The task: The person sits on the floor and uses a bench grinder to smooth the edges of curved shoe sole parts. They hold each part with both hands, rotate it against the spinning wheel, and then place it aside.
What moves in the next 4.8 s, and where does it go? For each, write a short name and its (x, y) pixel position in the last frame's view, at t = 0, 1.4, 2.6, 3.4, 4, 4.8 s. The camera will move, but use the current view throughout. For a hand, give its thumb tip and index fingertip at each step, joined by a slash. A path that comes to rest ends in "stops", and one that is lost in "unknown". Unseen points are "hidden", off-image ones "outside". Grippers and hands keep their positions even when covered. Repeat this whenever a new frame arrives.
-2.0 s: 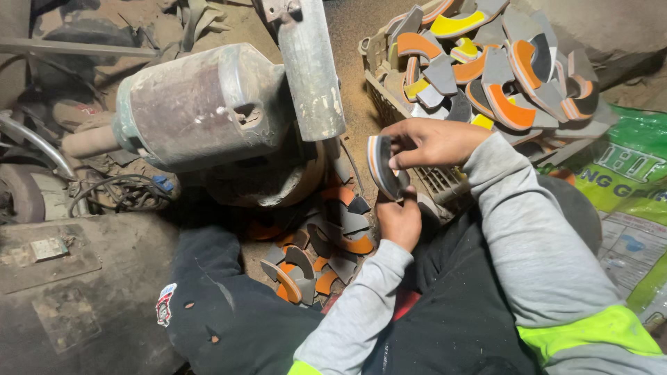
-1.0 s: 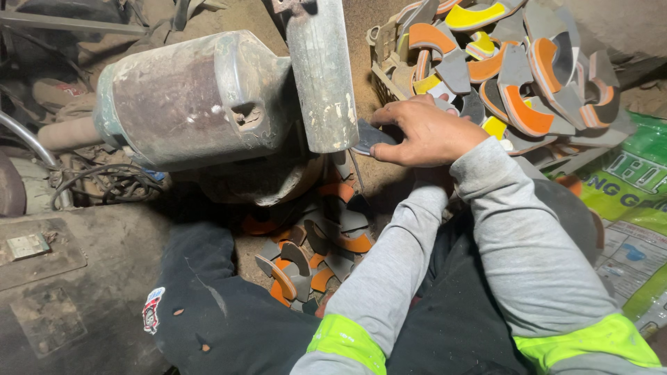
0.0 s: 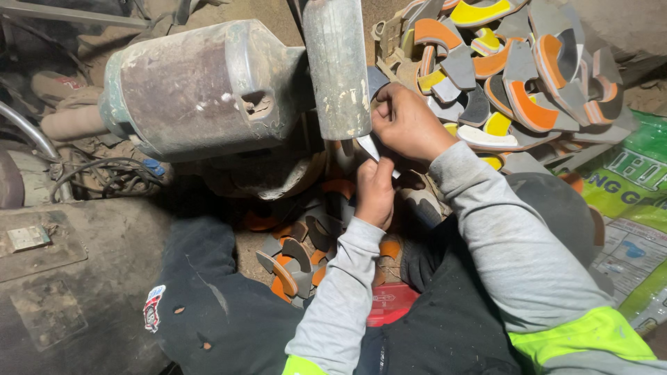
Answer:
curved black and gray sole piece: (370, 130) (393, 144) (373, 122) (391, 177) (387, 193) (395, 194)
left hand: (389, 156)/(397, 173) (401, 184)/(402, 179) (380, 145)/(390, 161) (396, 224)/(394, 215) (353, 227)/(353, 196) (426, 213)/(430, 201)
right hand: (371, 114)/(377, 104) (404, 152)/(396, 124) (363, 94)/(375, 89) (409, 172)/(405, 158) (414, 185)/(395, 163) (386, 164)/(388, 153)

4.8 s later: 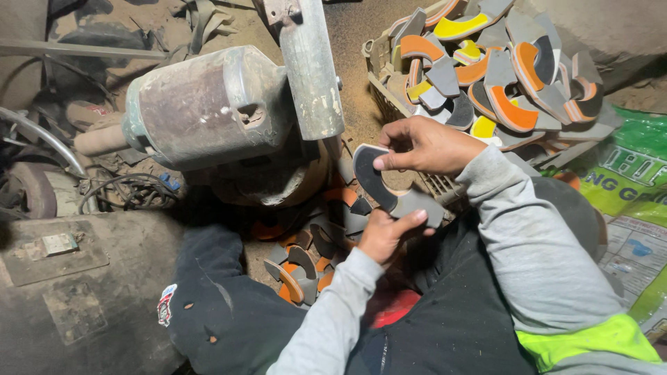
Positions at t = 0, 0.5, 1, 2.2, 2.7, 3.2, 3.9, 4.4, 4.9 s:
curved black and gray sole piece: (390, 197) (367, 148) (370, 145) (365, 140) (377, 159) (387, 181) (356, 159) (353, 151) (353, 151)
left hand: (420, 215)/(426, 204) (433, 175)/(441, 157) (425, 168)/(441, 148) (371, 157)/(379, 155) (397, 171)/(404, 165) (386, 216)/(410, 199) (357, 187)/(352, 180) (354, 182)/(349, 175) (353, 181)/(347, 173)
right hand: (378, 168)/(381, 158) (375, 154)/(379, 141) (390, 142)/(382, 133) (362, 99)/(372, 104) (361, 121)/(375, 122) (389, 148)/(379, 125) (366, 144)/(371, 104) (362, 136)/(369, 95) (361, 133)/(368, 92)

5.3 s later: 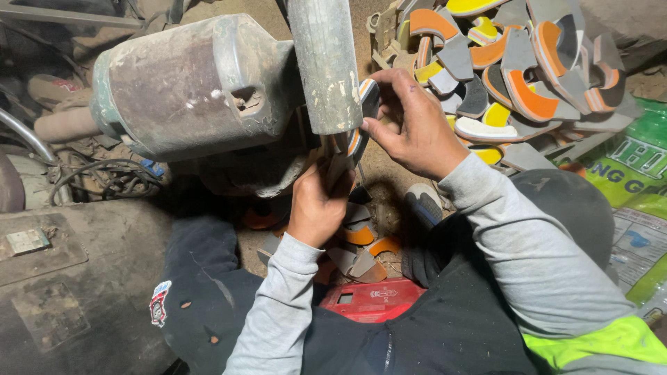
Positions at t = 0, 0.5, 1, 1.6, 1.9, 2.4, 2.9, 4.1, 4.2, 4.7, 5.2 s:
curved black and gray sole piece: (355, 141) (350, 151) (343, 160) (338, 166) (338, 168) (342, 161) (358, 146) (341, 166) (340, 168) (348, 161) (349, 153)
left hand: (350, 175)/(346, 166) (336, 185)/(339, 170) (320, 190)/(319, 190) (321, 193)/(313, 201) (320, 197)/(312, 201) (325, 205)/(314, 167) (349, 180)/(348, 167) (323, 191)/(316, 196) (323, 192)/(313, 199) (327, 172)/(330, 168) (334, 167)/(337, 156)
right hand: (365, 124)/(375, 81) (359, 131)/(371, 93) (358, 144)/(372, 113) (354, 153)/(368, 128) (355, 157)/(370, 134) (376, 157)/(371, 128) (370, 130)/(380, 90) (356, 151)/(368, 123) (356, 156)/(368, 129) (378, 135)/(382, 115) (378, 110)/(386, 90)

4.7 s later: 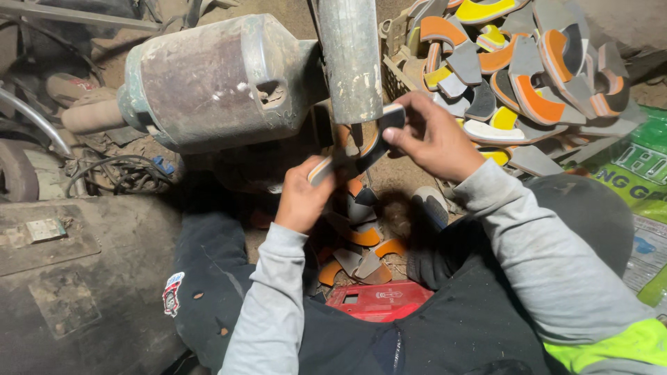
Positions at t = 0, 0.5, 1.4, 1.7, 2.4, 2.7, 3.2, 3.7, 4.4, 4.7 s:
curved black and gray sole piece: (357, 160) (359, 152) (341, 173) (361, 158) (336, 180) (352, 173) (364, 157) (364, 157) (349, 166) (338, 179)
left hand: (337, 171)/(339, 167) (344, 165)/(347, 155) (324, 194)/(323, 179) (337, 166)/(339, 156) (307, 175)/(312, 171) (329, 183)/(329, 173) (334, 163)/(345, 152) (335, 163)/(345, 153) (315, 164)/(325, 163) (302, 169)/(310, 168)
right hand: (388, 135)/(393, 116) (389, 111)/(397, 92) (385, 164)/(376, 151) (395, 119)/(399, 111) (375, 162)/(382, 158) (390, 148)/(395, 139) (391, 100)/(400, 105) (389, 98)/(397, 100) (379, 126)/(389, 131) (375, 157)/(378, 166)

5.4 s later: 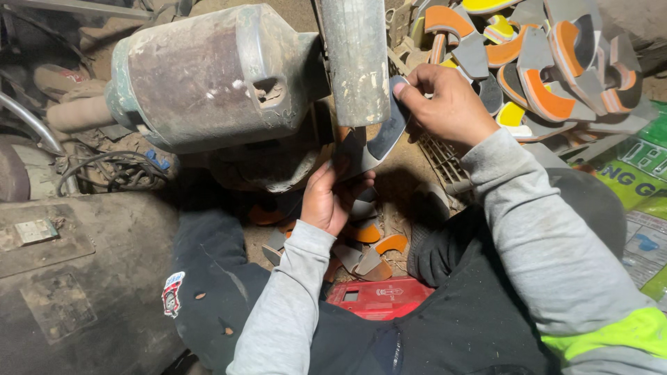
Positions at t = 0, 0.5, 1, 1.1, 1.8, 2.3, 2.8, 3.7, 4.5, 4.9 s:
curved black and gray sole piece: (370, 154) (362, 155) (346, 166) (344, 170) (358, 159) (368, 149) (349, 160) (351, 167) (368, 152) (353, 160)
left hand: (338, 161)/(351, 153) (326, 161)/(338, 150) (310, 164)/(320, 164) (307, 162)/(315, 164) (327, 164)/(334, 158) (339, 161)/(361, 158) (320, 166)/(327, 162) (328, 173)/(328, 159) (339, 163)/(358, 159) (328, 169)/(338, 165)
right hand: (396, 86)/(408, 95) (393, 98)/(398, 110) (380, 128)/(389, 138) (381, 137)/(389, 147) (402, 118)/(408, 133) (396, 86)/(407, 95) (383, 122)/(395, 128) (396, 137)/(401, 140) (398, 86)/(409, 90) (392, 112)/(404, 118)

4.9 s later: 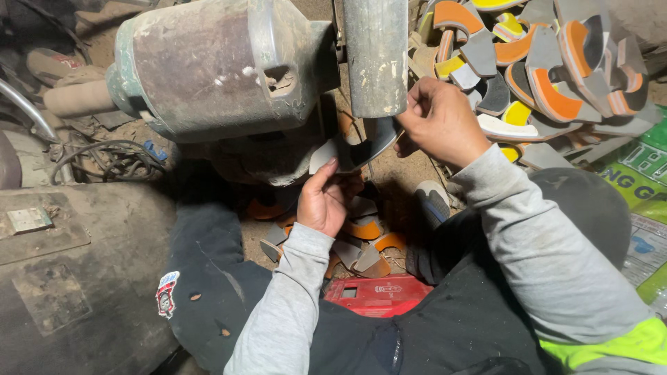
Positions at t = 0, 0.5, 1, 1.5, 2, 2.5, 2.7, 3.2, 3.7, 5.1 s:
curved black and gray sole piece: (356, 155) (344, 167) (355, 164) (374, 146) (360, 151) (333, 172) (336, 176) (373, 148) (357, 151) (374, 150)
left hand: (330, 164)/(340, 160) (313, 165)/(324, 162) (332, 171)/(332, 155) (349, 156)/(363, 150) (334, 161)/(342, 154) (301, 162)/(312, 167) (312, 178)/(317, 164) (346, 161)/(358, 153) (327, 157)/(338, 153) (347, 160)/(365, 152)
right hand: (398, 108)/(410, 114) (388, 141)/(405, 148) (403, 140)/(407, 136) (408, 86)/(424, 83) (405, 102)/(414, 100) (385, 162)/(398, 167) (389, 176)/(393, 168) (416, 104)/(424, 98) (403, 105)/(412, 99) (408, 86)/(413, 94)

